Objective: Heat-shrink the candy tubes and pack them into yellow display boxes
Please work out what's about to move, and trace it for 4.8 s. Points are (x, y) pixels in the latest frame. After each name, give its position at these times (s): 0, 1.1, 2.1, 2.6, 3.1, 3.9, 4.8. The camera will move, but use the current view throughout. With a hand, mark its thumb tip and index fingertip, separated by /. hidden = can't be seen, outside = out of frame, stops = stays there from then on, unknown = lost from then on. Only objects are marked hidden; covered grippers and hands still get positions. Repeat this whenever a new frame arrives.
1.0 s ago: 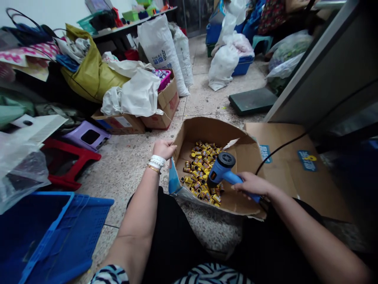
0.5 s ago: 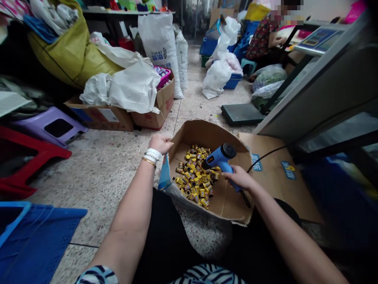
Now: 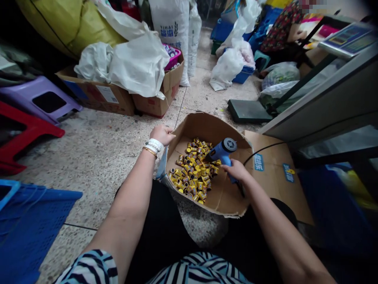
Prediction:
blue heat gun: (222, 151) hidden (204, 146) (203, 148) (209, 162) (226, 154) (203, 164)
open cardboard box of yellow candy tubes: (205, 166) (203, 167) (206, 164) (207, 163) (211, 165) (198, 162) (197, 159)
left hand: (175, 137)/(175, 136) (173, 147)/(171, 149) (175, 145)/(171, 147) (175, 145)/(172, 147) (179, 148)/(175, 150) (169, 148)/(162, 147) (166, 138)/(162, 136)

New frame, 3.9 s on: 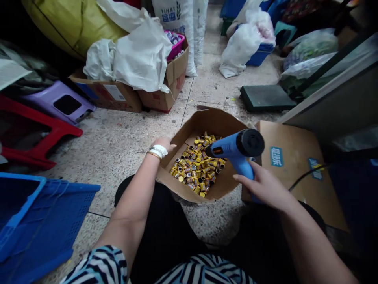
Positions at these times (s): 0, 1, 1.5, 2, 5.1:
blue heat gun: (234, 148) (208, 159) (226, 133) (208, 112) (247, 158)
left hand: (173, 142)/(166, 141) (168, 132)/(164, 130) (159, 134)/(157, 133) unknown
right hand: (235, 175)/(241, 175) (210, 180)/(216, 179) (224, 151)/(232, 150) (213, 131)/(220, 126) (240, 182)/(242, 181)

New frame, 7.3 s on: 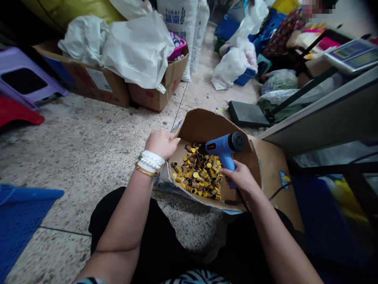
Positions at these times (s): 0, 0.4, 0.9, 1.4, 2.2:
blue heat gun: (223, 148) (227, 175) (225, 162) (199, 160) (251, 151)
open cardboard box of yellow candy tubes: (209, 161) (210, 159) (212, 158) (210, 157) (196, 159)
left hand: (179, 140)/(173, 149) (177, 142)/(170, 151) (177, 140)/(169, 149) (174, 143)/(166, 149) (165, 132)/(162, 130)
right hand: (221, 169)/(225, 168) (238, 205)/(236, 196) (230, 189)/(234, 189) (203, 186)/(206, 183) (245, 171)/(250, 174)

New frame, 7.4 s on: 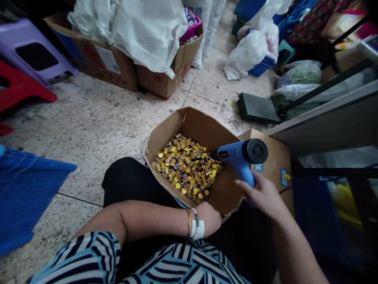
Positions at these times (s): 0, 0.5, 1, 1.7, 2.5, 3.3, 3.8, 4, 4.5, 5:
blue heat gun: (240, 155) (217, 141) (217, 153) (197, 167) (303, 178) (261, 167) (239, 161) (227, 142) (222, 139) (213, 160)
open cardboard box of yellow candy tubes: (194, 161) (196, 162) (198, 162) (200, 160) (199, 159) (197, 151) (191, 152) (190, 151) (187, 148) (190, 149)
left hand: (214, 221)/(212, 225) (213, 226)/(211, 228) (214, 230)/(212, 231) (215, 229)/(214, 232) (247, 209)/(237, 198) (242, 176)/(238, 179) (223, 209)/(233, 196) (225, 208)/(234, 197) (224, 206)/(231, 196) (220, 220)/(227, 206)
right hand: (239, 180)/(242, 179) (219, 158)/(224, 159) (220, 173)/(225, 174) (207, 188)/(210, 186) (286, 205)/(288, 195) unknown

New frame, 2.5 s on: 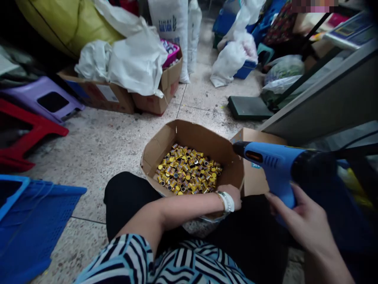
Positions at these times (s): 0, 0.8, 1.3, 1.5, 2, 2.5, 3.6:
blue heat gun: (280, 167) (242, 163) (223, 161) (212, 145) (211, 144) (204, 164) (210, 158)
open cardboard box of yellow candy tubes: (193, 166) (186, 158) (183, 160) (182, 159) (181, 157) (184, 158) (182, 160)
left hand: (243, 207)/(234, 198) (230, 174)/(227, 178) (219, 210)/(227, 195) (219, 209)/(227, 197) (218, 207)/(224, 196) (216, 221)/(222, 206) (218, 217)/(222, 202)

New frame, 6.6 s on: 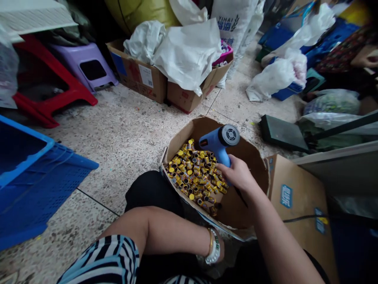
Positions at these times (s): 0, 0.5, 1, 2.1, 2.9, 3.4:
blue heat gun: (218, 142) (212, 142) (236, 189) (329, 229) (271, 187) (225, 142)
open cardboard box of yellow candy tubes: (214, 175) (215, 174) (216, 174) (246, 192) (221, 169) (215, 168)
left hand: (209, 253)/(208, 251) (214, 252)/(218, 253) (210, 261)/(211, 263) (216, 158)/(204, 158) (191, 136)/(185, 138) (185, 130)/(181, 130)
right hand: (216, 163)/(222, 166) (209, 165)/(214, 167) (243, 213)/(249, 215) (321, 265)/(312, 251) (269, 213)/(272, 218) (228, 161)/(234, 164)

